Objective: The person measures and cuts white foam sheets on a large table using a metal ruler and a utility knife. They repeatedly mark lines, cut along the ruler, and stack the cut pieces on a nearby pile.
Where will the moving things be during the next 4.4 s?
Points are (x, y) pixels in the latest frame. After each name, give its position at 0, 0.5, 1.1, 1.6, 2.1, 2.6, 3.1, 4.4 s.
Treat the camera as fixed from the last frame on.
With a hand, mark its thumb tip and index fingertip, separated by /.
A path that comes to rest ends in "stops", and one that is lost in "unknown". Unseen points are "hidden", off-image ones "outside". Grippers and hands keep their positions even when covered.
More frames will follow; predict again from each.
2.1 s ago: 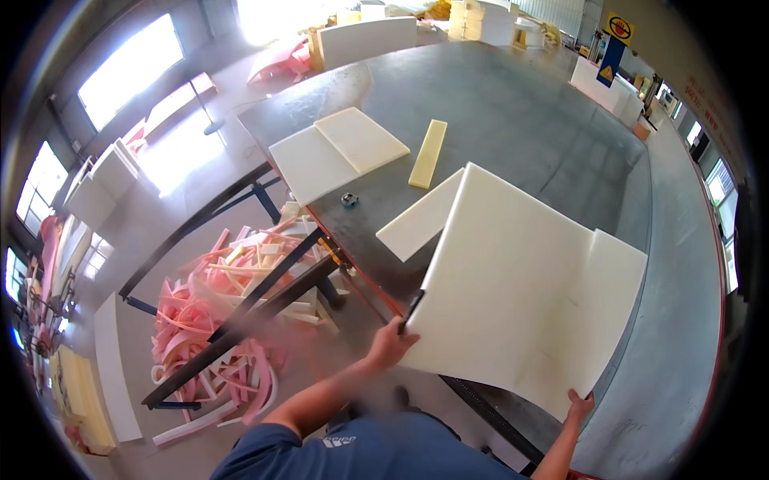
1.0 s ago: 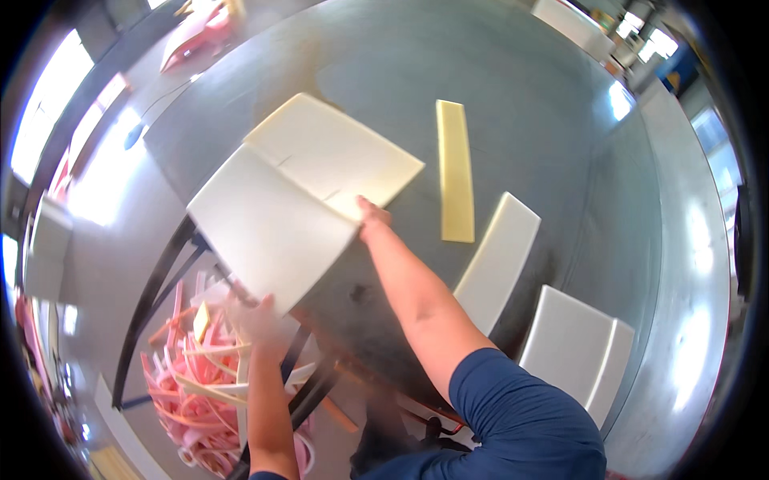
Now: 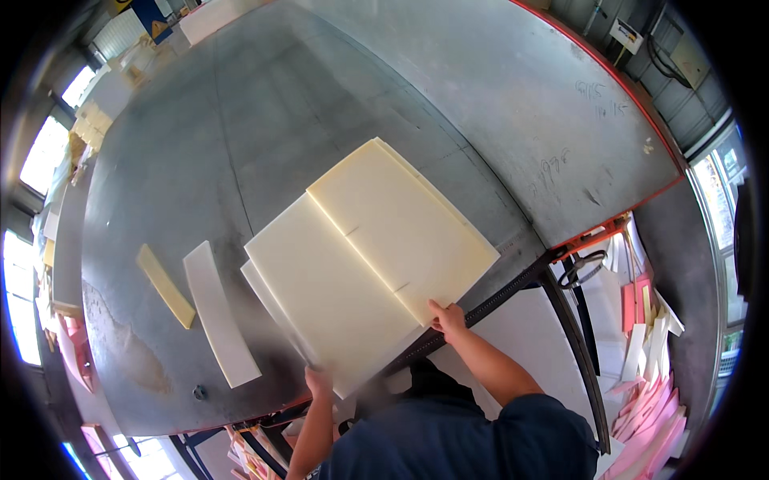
white foam sheet stack: (267, 294) (284, 320) (246, 456) outside outside outside hidden hidden
cream foam sheet stack with pen marks: (367, 258) (344, 270) outside outside outside outside hidden hidden
left hand: (331, 364)/(318, 368) (313, 355)/(297, 367) outside outside outside outside unknown
right hand: (431, 302)/(437, 302) (444, 235)/(445, 224) (324, 361)/(312, 338) outside outside outside outside unknown

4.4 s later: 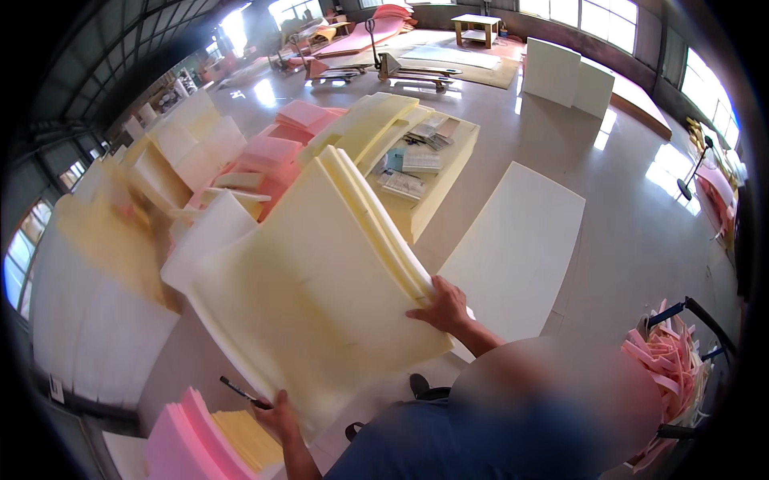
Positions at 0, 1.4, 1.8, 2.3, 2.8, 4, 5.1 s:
white foam sheet stack: (315, 294) (345, 104) (362, 125) (362, 125) hidden hidden hidden
cream foam sheet stack with pen marks: (318, 294) (345, 101) (361, 120) (361, 120) hidden hidden hidden
black marker pen: (244, 394) hidden (328, 158) hidden hidden outside hidden
left hand: (282, 392)/(266, 403) (315, 150)/(306, 151) (347, 157)/(345, 165) (366, 156)/(376, 160) (255, 295)/(267, 289) outside (622, 472)/(623, 468)
right hand: (411, 313)/(428, 287) (393, 72)/(397, 67) (389, 114)/(390, 104) (323, 177)/(317, 174) (308, 375)/(307, 377) outside unknown

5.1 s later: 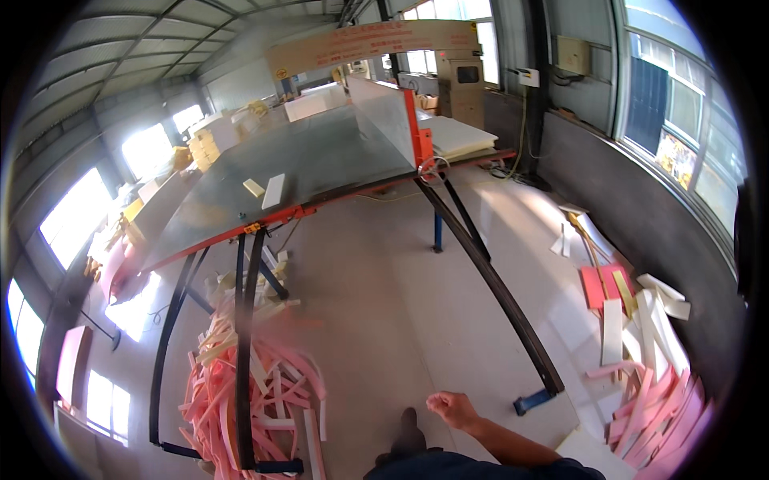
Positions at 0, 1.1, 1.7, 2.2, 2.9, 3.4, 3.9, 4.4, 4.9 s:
black marker pen: hidden hidden (354, 195) (332, 219) (268, 221) (268, 217) (260, 229) (254, 206) hidden
wide white foam strip: (274, 191) (274, 191) (274, 191) (274, 191) (274, 191) (272, 191) (273, 199) (270, 185) (277, 174)
large white foam sheet: (454, 134) (454, 134) (454, 134) (466, 148) (331, 57) (330, 95) (367, 144) (310, 140) (288, 178)
left hand: outside (327, 303)/(322, 306) (356, 195)/(353, 199) (337, 219)/(334, 224) (276, 216)/(269, 224) (275, 215)/(263, 224) (270, 225)/(270, 230) (266, 204)/(263, 207) (279, 218)/(276, 223)
right hand: (430, 401)/(431, 398) (444, 162)/(446, 163) (468, 160)/(470, 163) (467, 125)/(468, 127) (323, 52)/(324, 48) (330, 64)/(330, 61) (389, 118)/(390, 119) (322, 128)/(321, 128) (276, 176)/(270, 175)

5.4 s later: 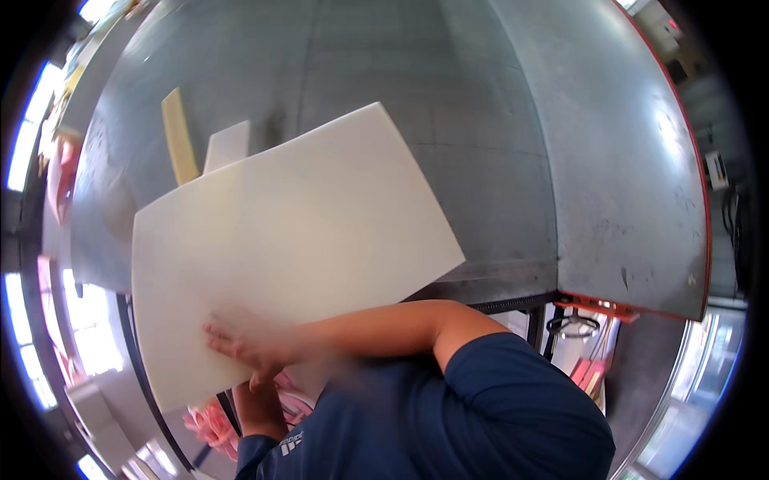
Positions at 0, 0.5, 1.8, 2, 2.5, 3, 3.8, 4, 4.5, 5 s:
black marker pen: hidden hidden (470, 187) (491, 173) (506, 173) (511, 177) (241, 296) (222, 294) (227, 274) (273, 249)
wide white foam strip: (228, 146) hidden (533, 195) (528, 193) (541, 197) (544, 199) (545, 187) stops
large white foam sheet: (288, 246) (255, 224) (402, 174) (402, 174) (402, 174) (402, 174) (333, 174) (313, 174) (343, 171) (425, 181)
left hand: (227, 320)/(220, 318) (98, 303)/(83, 297) (476, 202)/(474, 202) (498, 184)/(495, 183) (513, 187)/(512, 186) (518, 191)/(515, 190) (256, 281)/(263, 285) (233, 275)/(238, 281) (248, 266)/(250, 273) (296, 247)/(294, 258)
right hand: (258, 382)/(212, 336) (258, 351)/(221, 319) (532, 260)/(527, 265) (520, 259)/(513, 267) (529, 260)/(523, 264) (531, 263)/(524, 266) (424, 231)/(419, 242) (422, 228)/(416, 239) (456, 248)/(448, 255) (484, 254)/(475, 258)

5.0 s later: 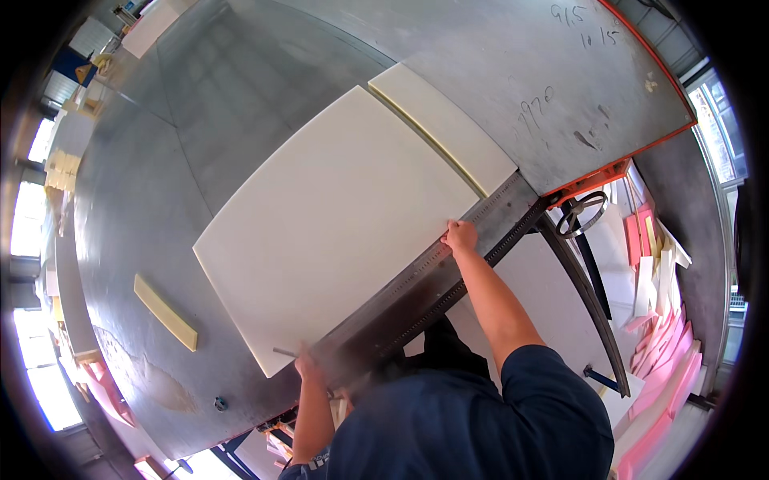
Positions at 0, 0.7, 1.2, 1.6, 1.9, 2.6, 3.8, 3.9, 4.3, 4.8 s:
black marker pen: (286, 353) (292, 349) (293, 346) (298, 346) (283, 361) (271, 350) (256, 334) (255, 333) (249, 321) (253, 315)
large white foam sheet: (336, 222) (353, 214) (352, 217) (345, 217) (330, 234) (306, 235) (327, 224) (325, 226) (313, 229) (282, 247)
sliding metal cutting table: (198, 144) (198, 144) (198, 144) (198, 144) (198, 144) (198, 144) (198, 144) (198, 144) (178, 186) (175, 203)
left hand: (301, 339)/(307, 347) (305, 336)/(311, 344) (307, 336)/(311, 343) (308, 334)/(316, 341) (292, 357)/(300, 365) (277, 355)/(274, 355) (257, 333)/(252, 333) (257, 333)/(252, 333) (253, 323)/(248, 323) (253, 320)/(249, 320)
right hand: (450, 221)/(446, 230) (456, 220)/(453, 228) (457, 220)/(454, 229) (460, 218)/(456, 226) (464, 213)/(462, 222) (391, 261)/(398, 243) (358, 296)/(360, 269) (358, 296)/(360, 270) (354, 282)/(355, 258) (353, 281)/(353, 259)

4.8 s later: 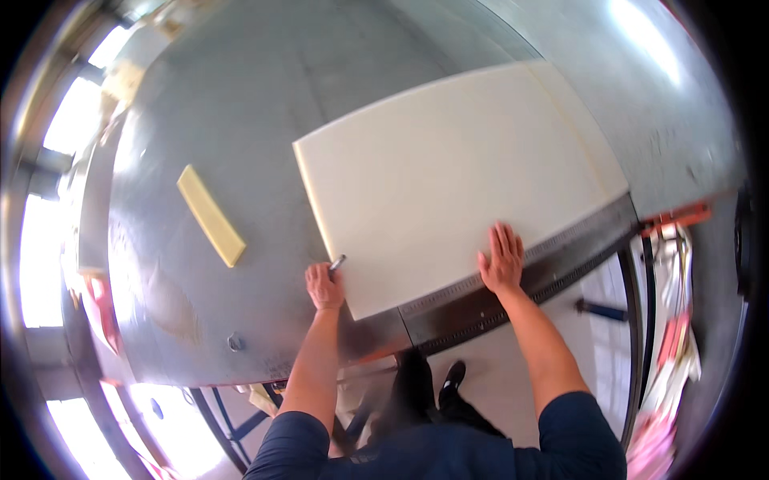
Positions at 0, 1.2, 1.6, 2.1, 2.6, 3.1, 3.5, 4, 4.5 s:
black marker pen: (336, 264) (351, 240) (337, 220) (374, 330) (371, 319) (375, 311) (378, 317) hidden hidden
large white foam sheet: (451, 180) (446, 170) (460, 160) (476, 168) (478, 165) (464, 142) (449, 144) (441, 144) (453, 151)
sliding metal cutting table: (312, 96) (302, 93) (320, 95) (318, 134) (303, 180) (317, 84) (307, 78) (279, 93) (323, 68)
left hand: (334, 269)/(328, 268) (349, 245)/(343, 245) (340, 225)/(333, 227) (383, 327)/(379, 324) (383, 321)/(377, 318) (383, 318)/(378, 320) (388, 323)/(384, 325) (395, 329)/(389, 332) (356, 266)/(347, 273)
right hand: (482, 255)/(493, 230) (493, 231)/(501, 207) (486, 213)/(497, 192) (483, 210)/(497, 192) (480, 208)/(495, 190) (478, 207)/(492, 184) (475, 209)/(487, 185) (478, 212)/(487, 188) (481, 212)/(488, 196)

